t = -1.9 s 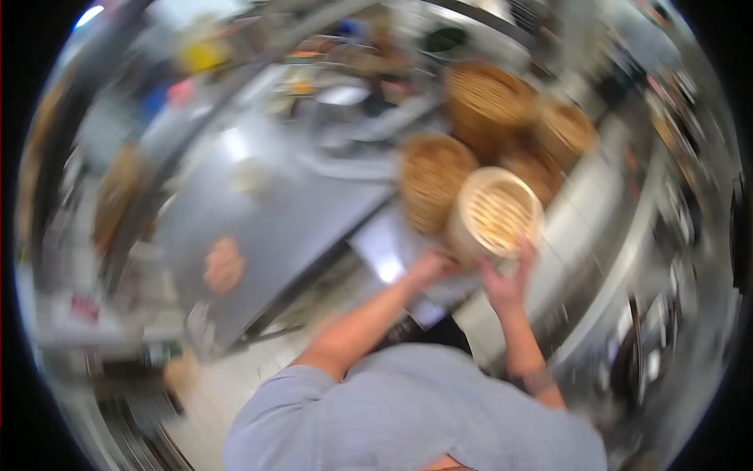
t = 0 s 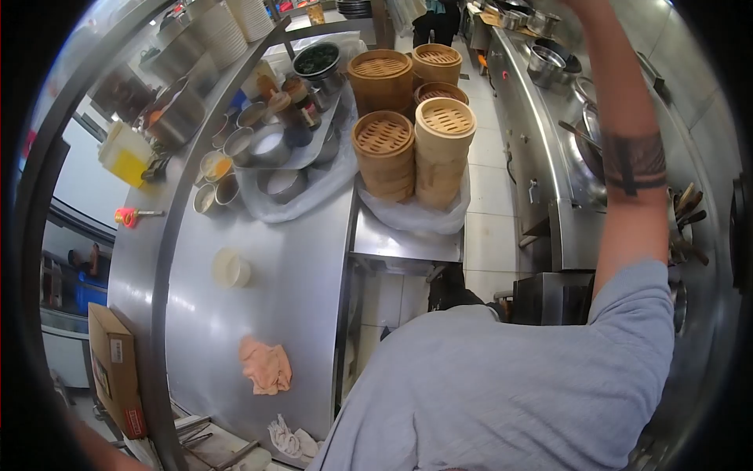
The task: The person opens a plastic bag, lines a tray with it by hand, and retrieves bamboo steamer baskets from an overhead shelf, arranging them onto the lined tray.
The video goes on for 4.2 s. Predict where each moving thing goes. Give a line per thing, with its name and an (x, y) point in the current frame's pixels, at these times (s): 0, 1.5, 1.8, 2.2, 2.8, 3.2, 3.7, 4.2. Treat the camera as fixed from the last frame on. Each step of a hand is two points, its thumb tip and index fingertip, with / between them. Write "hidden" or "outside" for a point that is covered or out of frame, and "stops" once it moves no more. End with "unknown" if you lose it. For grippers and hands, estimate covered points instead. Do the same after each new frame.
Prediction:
medium brown bamboo steamers: hidden (374, 48) (384, 41) (375, 41) (376, 125) stops
right hand: outside (480, 93)/(475, 87) (477, 93)/(472, 86) (475, 93)/(467, 86) (473, 92)/(463, 85) (470, 88)/(459, 79) (376, 124)/(332, 51) unknown

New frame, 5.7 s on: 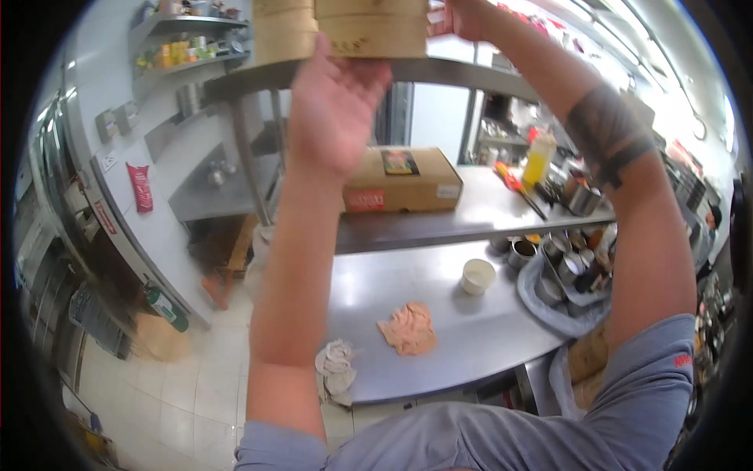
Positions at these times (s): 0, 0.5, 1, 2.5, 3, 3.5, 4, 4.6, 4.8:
short stack of small bamboo steamers: (371, 26) (543, 160) (619, 281) (586, 385) (570, 383) (578, 387) (580, 383) (582, 376) (580, 376)
translucent plastic bag liner: (565, 383) (565, 383) (565, 383) (548, 401) (556, 408) (545, 406) (541, 403) (547, 407) (559, 406)

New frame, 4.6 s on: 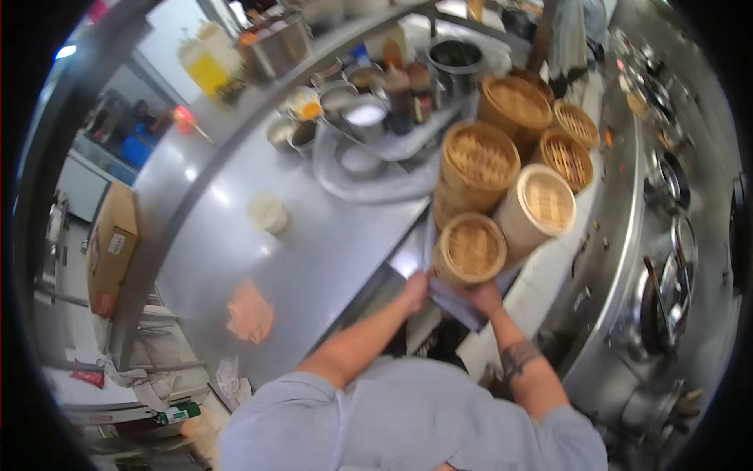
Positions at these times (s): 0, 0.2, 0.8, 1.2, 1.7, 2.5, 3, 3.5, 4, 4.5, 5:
short stack of small bamboo steamers: (468, 251) (464, 252) (444, 246) (434, 239) stops
translucent plastic bag liner: (451, 298) (459, 298) (471, 297) (462, 286) (470, 282) (472, 277) (468, 281) (468, 275) (465, 281) stops
left hand: (430, 267)/(434, 269) (445, 289)/(444, 280) (452, 281)/(445, 277) (454, 300)/(446, 293) (452, 278)/(454, 259) (458, 287)/(456, 256) (451, 288)/(456, 280) (452, 290)/(449, 286) (141, 412)/(130, 391) unknown
right hand: (454, 287)/(463, 261) (455, 286)/(464, 264) (449, 285)/(457, 283) (465, 278)/(472, 277) (482, 259)/(480, 263) (482, 252)/(483, 253) (475, 288)/(476, 274) (473, 276)/(469, 268) (429, 371)/(430, 349) (276, 392)/(283, 368) (328, 393)/(347, 377)

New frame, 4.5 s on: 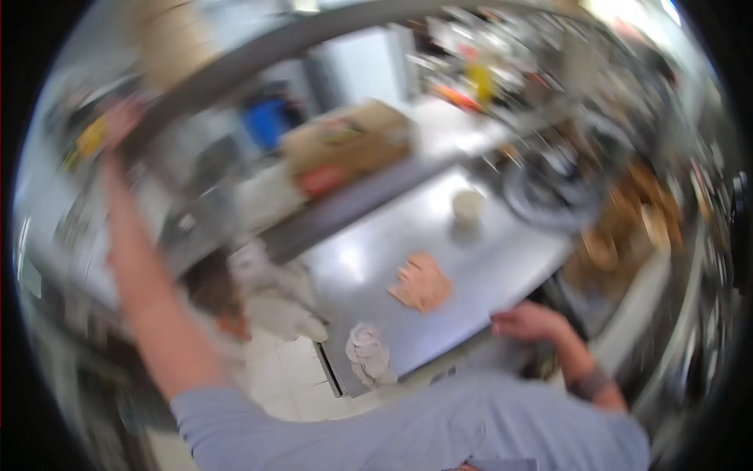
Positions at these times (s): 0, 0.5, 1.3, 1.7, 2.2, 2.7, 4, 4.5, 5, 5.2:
tall stack of small bamboo steamers: (173, 41) (184, 32) (208, 14) (226, 9) (324, 31) (474, 112) (627, 312) (626, 310) (633, 299) (635, 291)
translucent plastic bag liner: (588, 307) (588, 307) (588, 307) (588, 307) (588, 307) (588, 307) (588, 307) (588, 307) (567, 310) (570, 305)
left hand: (133, 108)/(145, 99) (177, 67)/(193, 69) (136, 25)/(172, 53) (168, 43)/(230, 48) unknown
right hand: (496, 331)/(495, 317) (519, 350)/(526, 344) (287, 11)/(294, 2) outside unknown

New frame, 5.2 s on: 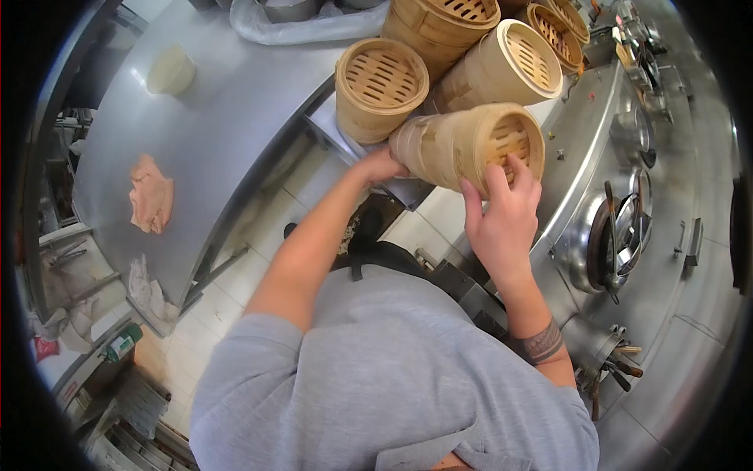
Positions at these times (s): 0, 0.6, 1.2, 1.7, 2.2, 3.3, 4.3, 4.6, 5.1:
tall stack of small bamboo steamers: (467, 148) (465, 171) (465, 170) (455, 147) (452, 123) (460, 126) stops
translucent plastic bag liner: (359, 151) (405, 171) (407, 170) (396, 170) (384, 152) (460, 192) (463, 190) (471, 192) (468, 186)
left hand: (410, 179)/(407, 146) (403, 180)/(409, 159) (391, 181)/(397, 156) (390, 179)/(393, 169) (396, 187)/(396, 184) (374, 148)/(376, 150) (378, 153)/(380, 153) (381, 157)/(384, 159) (387, 160)/(387, 158)
right hand: (469, 187)/(486, 175) (464, 214)/(482, 206) (461, 208)/(478, 201) (440, 171)/(453, 158) (450, 152)/(454, 131) (461, 160)/(461, 151) (456, 158)/(452, 156) stops

